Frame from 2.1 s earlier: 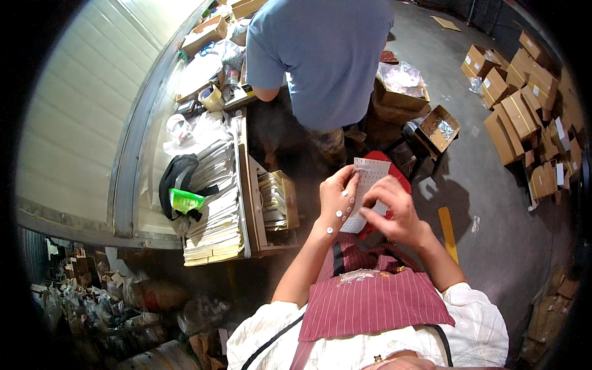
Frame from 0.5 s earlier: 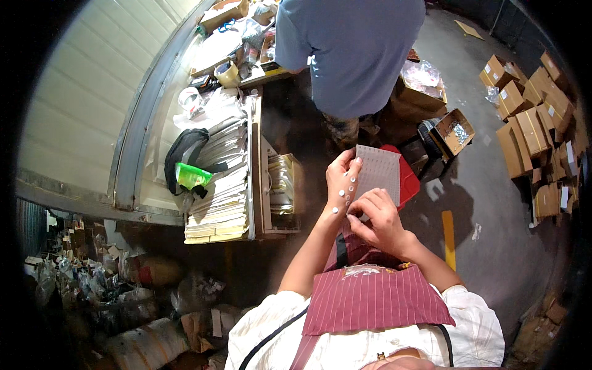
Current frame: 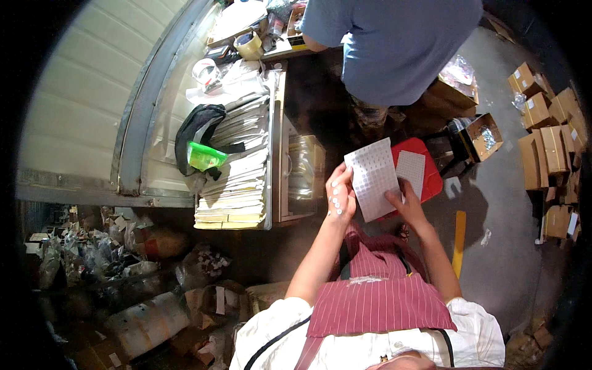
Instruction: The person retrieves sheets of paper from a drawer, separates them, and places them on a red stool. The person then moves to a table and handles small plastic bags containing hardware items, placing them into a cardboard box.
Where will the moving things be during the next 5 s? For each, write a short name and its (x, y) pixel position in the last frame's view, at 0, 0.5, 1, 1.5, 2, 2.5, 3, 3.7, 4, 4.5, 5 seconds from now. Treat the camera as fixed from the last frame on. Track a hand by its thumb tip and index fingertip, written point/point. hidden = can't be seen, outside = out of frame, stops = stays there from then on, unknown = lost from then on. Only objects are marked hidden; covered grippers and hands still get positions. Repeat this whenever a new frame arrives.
white sticker sheet: (374, 179) (386, 208) (380, 213) (386, 211) (386, 209) (382, 204) (357, 191) (296, 187) (299, 181) (319, 179) (302, 200)
left hand: (349, 167)/(353, 159) (301, 162)/(296, 157) (289, 184)/(285, 185) (294, 185)/(289, 185) (296, 182)/(287, 177) (299, 180)/(284, 180) (297, 186)/(287, 184) (304, 204)/(302, 201) (304, 202)/(302, 199) (305, 195)/(301, 188) (308, 198)/(311, 197)
right hand: (389, 193)/(397, 179) (398, 217)/(403, 209) (395, 221)/(397, 213) (399, 219)/(400, 210) (399, 216)/(402, 208) (396, 213)/(399, 204) (376, 197)/(376, 189) (295, 183)/(294, 180) (294, 194)/(296, 191) (324, 170)/(320, 169) (302, 176)/(303, 176)

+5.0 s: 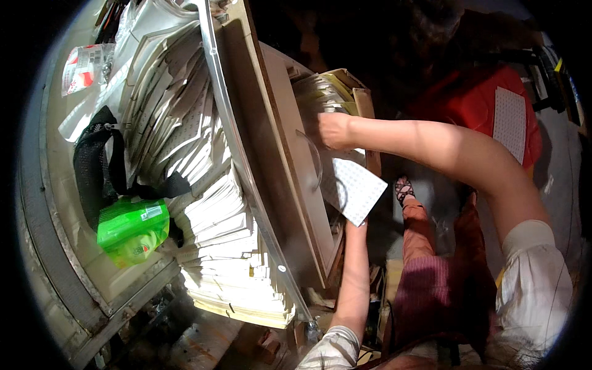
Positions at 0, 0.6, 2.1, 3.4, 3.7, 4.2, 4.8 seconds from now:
white sticker sheet: (346, 180) (345, 179) (305, 144) hidden hidden hidden hidden
white dotted sticker sheet: (510, 124) (510, 124) (510, 124) (514, 149) (533, 176) hidden hidden
white dotted sticker sheet: hidden hidden hidden (490, 141) (513, 153) hidden hidden
left hand: (355, 175)/(357, 167) (355, 163)/(352, 155) (339, 174)/(327, 165) (490, 187)/(484, 162) (507, 196)/(499, 180) unknown
right hand: (337, 139)/(338, 138) (367, 188)/(348, 171) (325, 160)/(327, 154) (501, 192)/(509, 174) (520, 189)/(519, 178) unknown

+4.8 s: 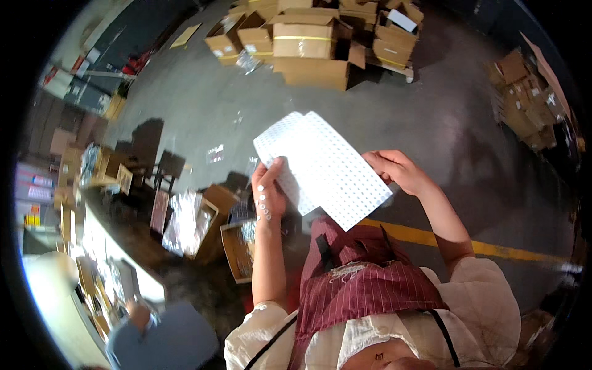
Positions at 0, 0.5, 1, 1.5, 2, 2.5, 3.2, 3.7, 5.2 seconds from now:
white dotted sticker sheet: (337, 170) (322, 76) (292, 49) (263, 38) (211, 58) (157, 72) (103, 125) (95, 157) (103, 250)
white dotted sticker sheet: (288, 162) (277, 73) (257, 67) (212, 68) (167, 82) (126, 105) (101, 138) (95, 160) (105, 254)
stack of small red-striped zip bags: hidden hidden hidden hidden hidden hidden hidden (70, 206) (93, 240)
left hand: (278, 162)/(282, 156) (275, 81)/(277, 78) (256, 78)/(257, 75) (195, 81)/(197, 79) (152, 91)/(153, 90) (115, 118)/(117, 118) (100, 147)/(102, 147) (96, 162)/(97, 165) (108, 261)/(109, 269)
right hand: (371, 160)/(360, 165) (363, 88)/(357, 87) (336, 35)/(328, 36) (240, 35)/(237, 38) (192, 67)/(198, 64) (143, 87)/(146, 88) (94, 135)/(95, 136) (86, 170)/(89, 169) (98, 235)/(96, 236)

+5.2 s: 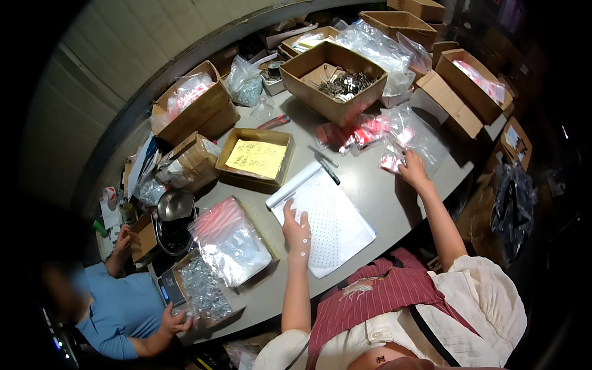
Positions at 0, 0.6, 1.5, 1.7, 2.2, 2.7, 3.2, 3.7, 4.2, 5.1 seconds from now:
stack of small red-striped zip bags: (391, 161) (413, 154) (411, 164) (406, 172) (401, 178) (400, 170) (404, 166) (404, 169) (405, 165) (397, 163)
clear plastic wrapper bag: (392, 155) (400, 166) (389, 177) (382, 191) (357, 268) hidden hidden hidden hidden hidden
left hand: (304, 214)/(290, 200) (395, 178)/(386, 177) (387, 181)/(385, 180) (374, 193)/(373, 195) (349, 262)/(336, 269) (388, 178)/(386, 171) (388, 180)/(385, 178) (386, 178)/(379, 174) (387, 174)/(377, 169) (377, 174)/(379, 170)
right hand: (400, 166)/(404, 152) (404, 167)/(400, 166) (392, 174)/(387, 172) (390, 178)/(383, 177) (390, 179)/(385, 182) (385, 181)/(376, 171) (394, 175)/(388, 162) (396, 174)/(388, 166) (397, 172)/(388, 163) (396, 163)/(394, 150)

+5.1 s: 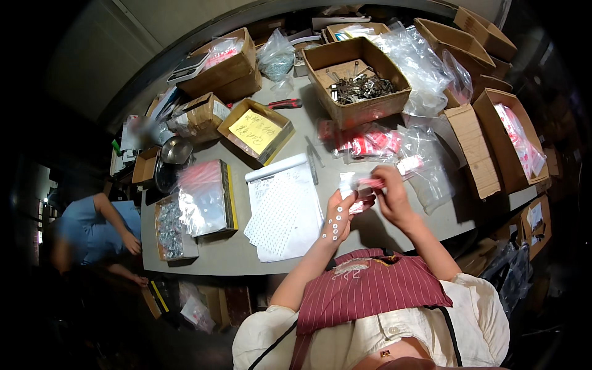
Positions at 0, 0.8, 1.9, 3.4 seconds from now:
left hand: (354, 191)/(359, 187) (357, 195)/(358, 193) (366, 194)/(363, 173) (340, 159)/(358, 167)
right hand: (378, 188)/(378, 173) (371, 199)/(368, 184) (372, 194)/(371, 173) (366, 181)/(366, 170)

